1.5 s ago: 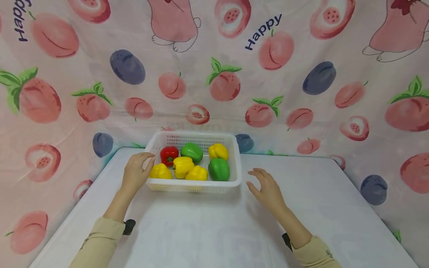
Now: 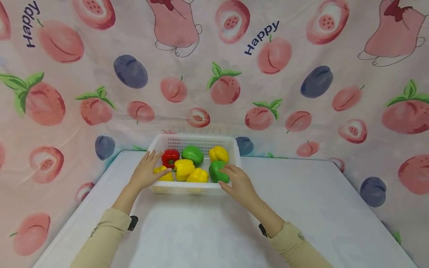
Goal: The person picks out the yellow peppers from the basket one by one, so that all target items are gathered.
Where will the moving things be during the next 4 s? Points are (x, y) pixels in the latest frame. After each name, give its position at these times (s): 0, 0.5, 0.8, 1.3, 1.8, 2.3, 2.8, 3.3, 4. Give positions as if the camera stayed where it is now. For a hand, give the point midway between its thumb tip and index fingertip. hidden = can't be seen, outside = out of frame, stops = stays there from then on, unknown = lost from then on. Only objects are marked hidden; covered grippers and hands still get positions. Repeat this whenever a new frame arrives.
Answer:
right hand: (220, 177) (210, 177) (208, 175) (201, 171) (197, 171) (195, 171) (192, 172) (191, 173) (192, 175)

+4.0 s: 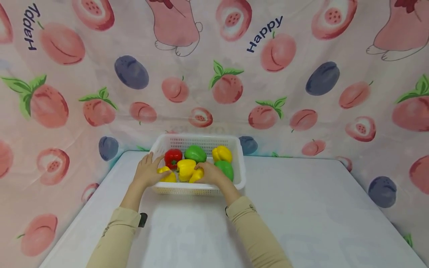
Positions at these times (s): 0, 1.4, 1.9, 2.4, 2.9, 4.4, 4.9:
yellow bell pepper: (198, 176) (195, 175) (193, 172) (192, 176) (192, 176) (200, 158) (206, 158)
right hand: (195, 176) (192, 172) (192, 165) (191, 171) (191, 173) (204, 151) (217, 151)

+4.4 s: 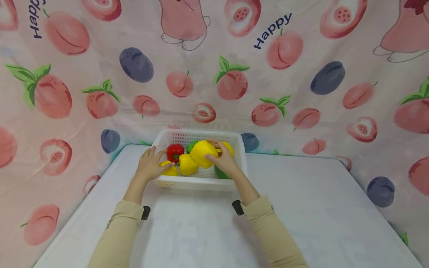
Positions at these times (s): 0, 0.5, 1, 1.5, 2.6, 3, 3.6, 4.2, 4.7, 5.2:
yellow bell pepper: (204, 154) (210, 154) (212, 155) (217, 156) (239, 167) (246, 169) (254, 174) (263, 173) (265, 169) (261, 166)
right hand: (207, 147) (220, 148) (222, 148) (226, 148) (244, 154) (250, 157) (258, 163) (268, 162) (270, 158) (264, 156)

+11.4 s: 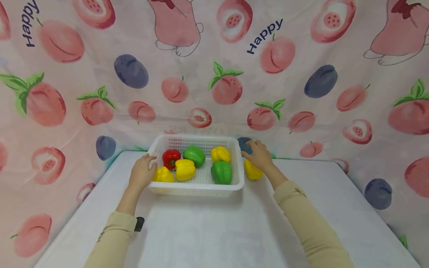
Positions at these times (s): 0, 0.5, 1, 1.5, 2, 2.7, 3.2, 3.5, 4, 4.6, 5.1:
right hand: (245, 148) (233, 145) (224, 143) (220, 140) (212, 139) (211, 147) (213, 154) (214, 155) (215, 155) (213, 150) (214, 147)

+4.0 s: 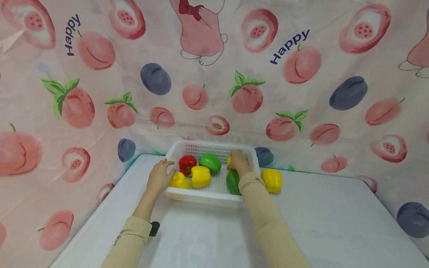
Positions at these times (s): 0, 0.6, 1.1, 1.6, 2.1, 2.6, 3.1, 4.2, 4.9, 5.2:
yellow bell pepper: (235, 162) (235, 160) (235, 157) (237, 155) (237, 154) (237, 154) (236, 153) (240, 156) (243, 158) (245, 161)
right hand: (231, 162) (230, 158) (231, 154) (232, 151) (232, 150) (232, 149) (231, 150) (239, 152) (245, 156) (250, 160)

